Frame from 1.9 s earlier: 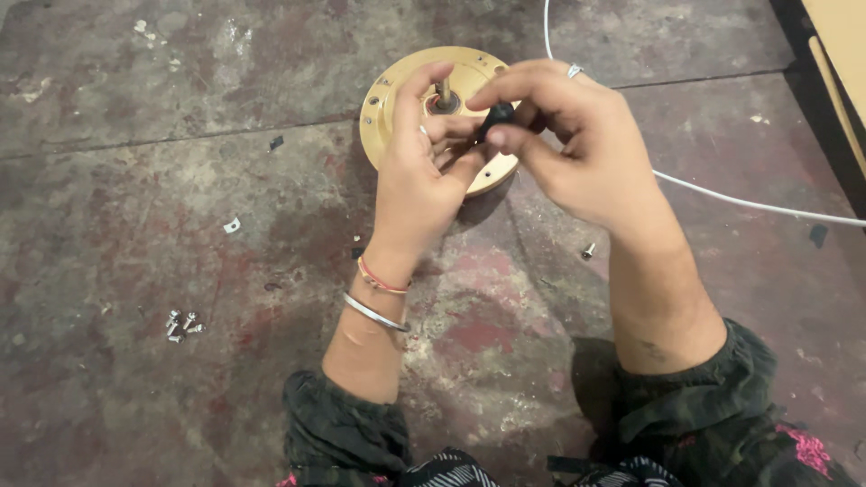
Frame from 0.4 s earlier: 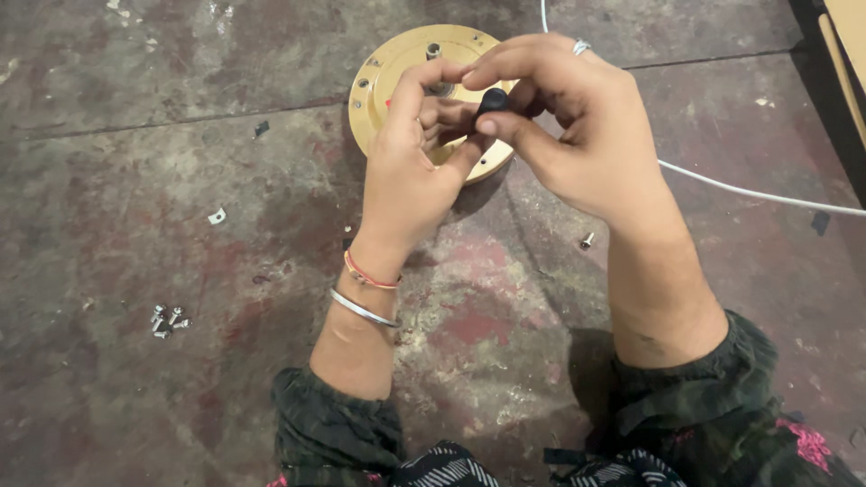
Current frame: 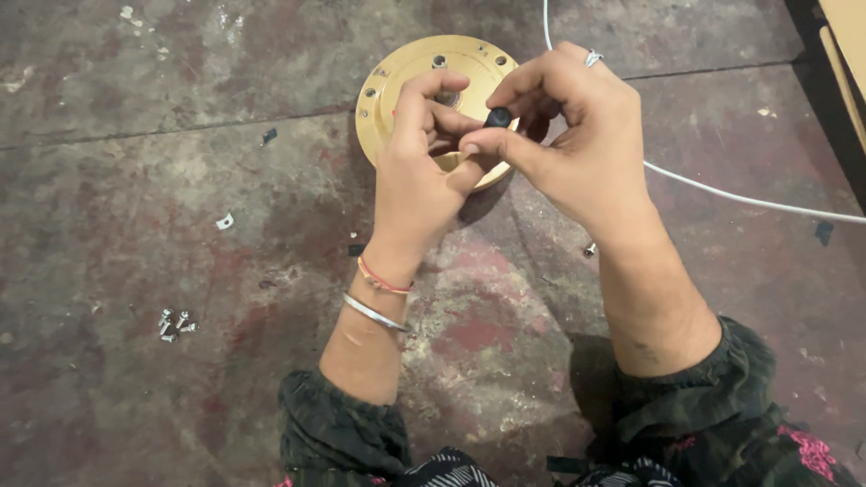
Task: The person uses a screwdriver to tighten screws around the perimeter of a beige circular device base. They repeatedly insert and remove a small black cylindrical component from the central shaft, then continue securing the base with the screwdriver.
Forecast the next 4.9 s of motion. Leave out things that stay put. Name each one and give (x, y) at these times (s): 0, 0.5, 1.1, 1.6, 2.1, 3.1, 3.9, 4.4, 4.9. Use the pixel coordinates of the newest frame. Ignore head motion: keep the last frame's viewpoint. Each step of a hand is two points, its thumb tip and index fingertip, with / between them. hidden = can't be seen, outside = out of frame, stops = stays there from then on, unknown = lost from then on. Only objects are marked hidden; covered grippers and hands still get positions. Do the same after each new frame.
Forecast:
black-handled screwdriver: (497, 122) (501, 126) (501, 129) (509, 115) (501, 112) (509, 112) (496, 124) (501, 146) (504, 138)
left hand: (481, 148)/(462, 73) (489, 158)/(484, 81) (481, 157)/(470, 67) (490, 144)/(474, 70) (491, 139)/(478, 89) (497, 146)/(492, 121) (491, 193)/(452, 137) stops
right hand: (465, 133)/(502, 98) (462, 139)/(498, 98) (473, 147)/(503, 108) (492, 137)/(508, 102) (489, 142)/(510, 97) (473, 113)/(540, 105) (518, 106)/(505, 100) (494, 129)/(531, 102) (513, 130)/(513, 89)

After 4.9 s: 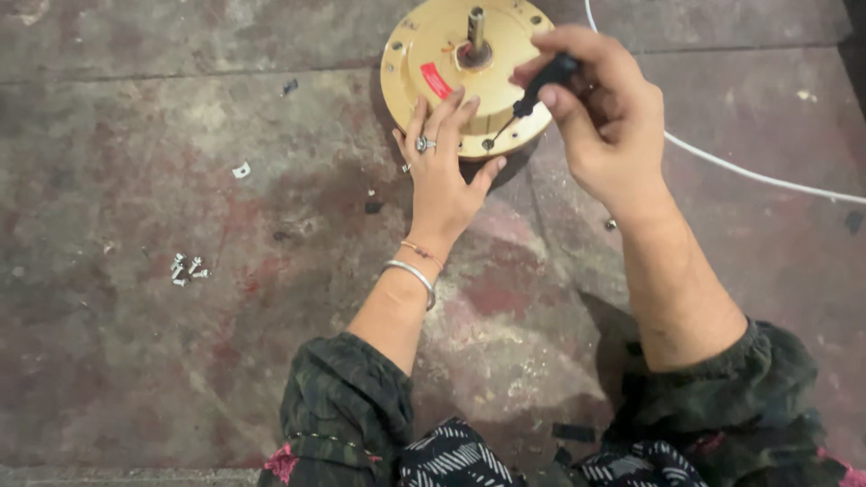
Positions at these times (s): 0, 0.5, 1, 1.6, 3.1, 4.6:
black-handled screwdriver: (532, 97) (523, 100) (530, 102) (555, 85) (547, 88) (547, 96)
right hand: (542, 90)/(547, 43) (518, 85)/(542, 41) (539, 75)/(556, 55) (560, 71)/(595, 9) (574, 74)/(589, 7) (551, 90)/(576, 13)

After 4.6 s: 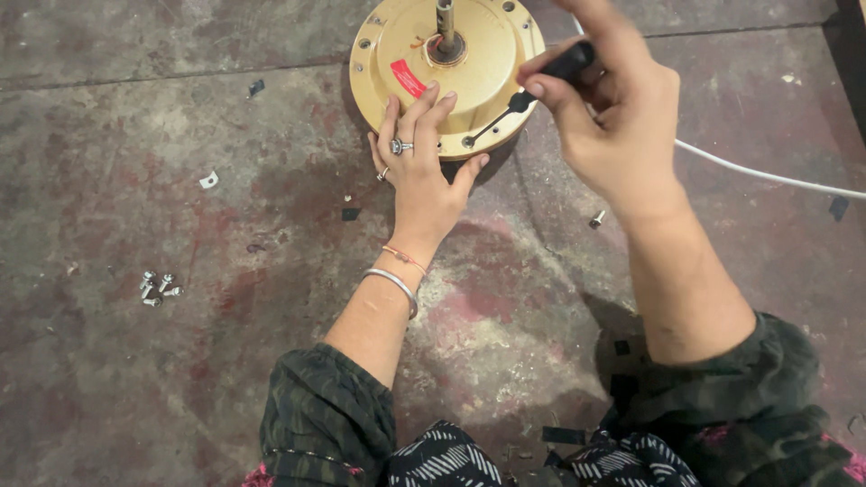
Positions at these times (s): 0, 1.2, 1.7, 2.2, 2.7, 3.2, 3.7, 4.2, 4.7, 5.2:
black-handled screwdriver: (532, 91) (521, 101) (518, 108) (531, 107) (542, 82) (527, 88) (537, 85) (531, 84) (520, 91) (519, 94)
right hand: (536, 85)/(559, 4) (528, 94)/(520, 35) (515, 87)/(516, 35) (527, 75)/(525, 24) (535, 64)/(565, 17) (529, 64)/(542, 19) (543, 63)/(563, 16) (523, 70)/(550, 12) (524, 69)/(541, 32) (537, 66)/(543, 24)

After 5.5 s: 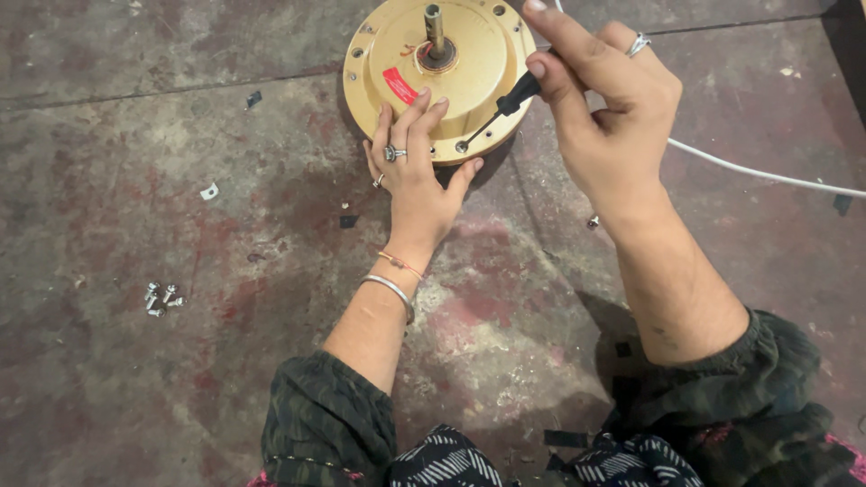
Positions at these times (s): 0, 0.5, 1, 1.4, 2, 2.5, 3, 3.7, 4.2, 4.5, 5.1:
black-handled screwdriver: (517, 95) (521, 92) (513, 95) (512, 88) (506, 102) (500, 101) (515, 96) (505, 99) (509, 95) stops
right hand: (534, 60)/(545, 11) (536, 53)/(550, 35) (543, 65)/(528, 32) (537, 73)/(535, 29) (527, 77)/(532, 52) (511, 97)/(498, 48) (516, 75)/(533, 47) (525, 70)/(524, 40) (534, 80)/(522, 42) (517, 83)/(546, 18) (523, 82)/(522, 32)

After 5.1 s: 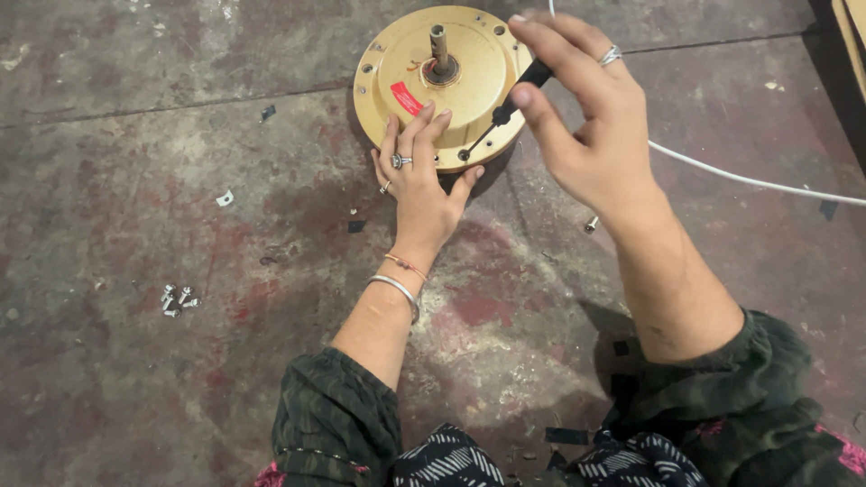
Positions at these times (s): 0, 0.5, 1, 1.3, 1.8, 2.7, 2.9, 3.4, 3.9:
right hand: (523, 91)/(521, 45) (533, 96)/(518, 48) (525, 99)/(512, 57) (519, 92)/(512, 72) (537, 66)/(547, 48) (513, 93)/(528, 51) (509, 109)/(506, 66) (512, 103)/(520, 28) (513, 104)/(517, 56)

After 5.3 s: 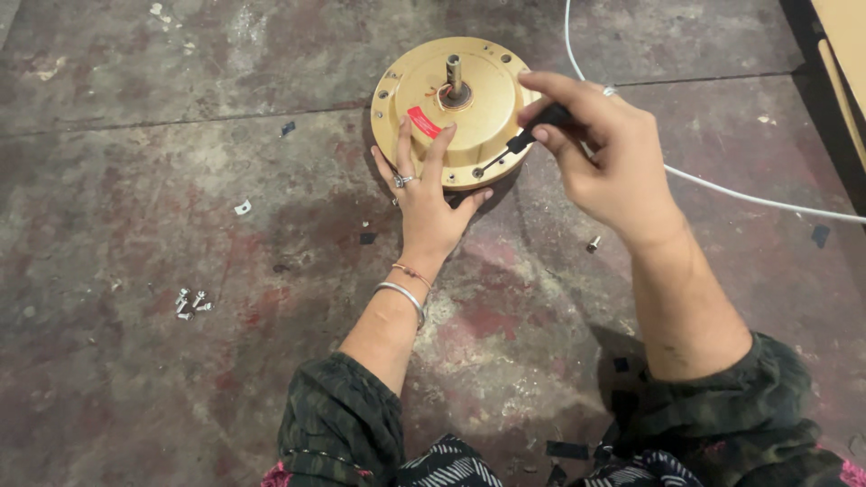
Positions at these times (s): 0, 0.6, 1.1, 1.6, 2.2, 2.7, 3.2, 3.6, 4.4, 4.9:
black-handled screwdriver: (528, 134) (515, 150) (525, 136) (529, 123) (557, 125) (556, 161) (548, 114) (534, 122) (509, 104) (514, 106)
right hand: (536, 132)/(528, 80) (510, 153)/(497, 114) (545, 135)/(525, 89) (526, 128)/(543, 57) (550, 121)/(566, 72) (565, 162)/(547, 132) (562, 104)/(575, 54) (536, 113)/(550, 62) (500, 73)/(518, 30) (522, 59)/(542, 60)

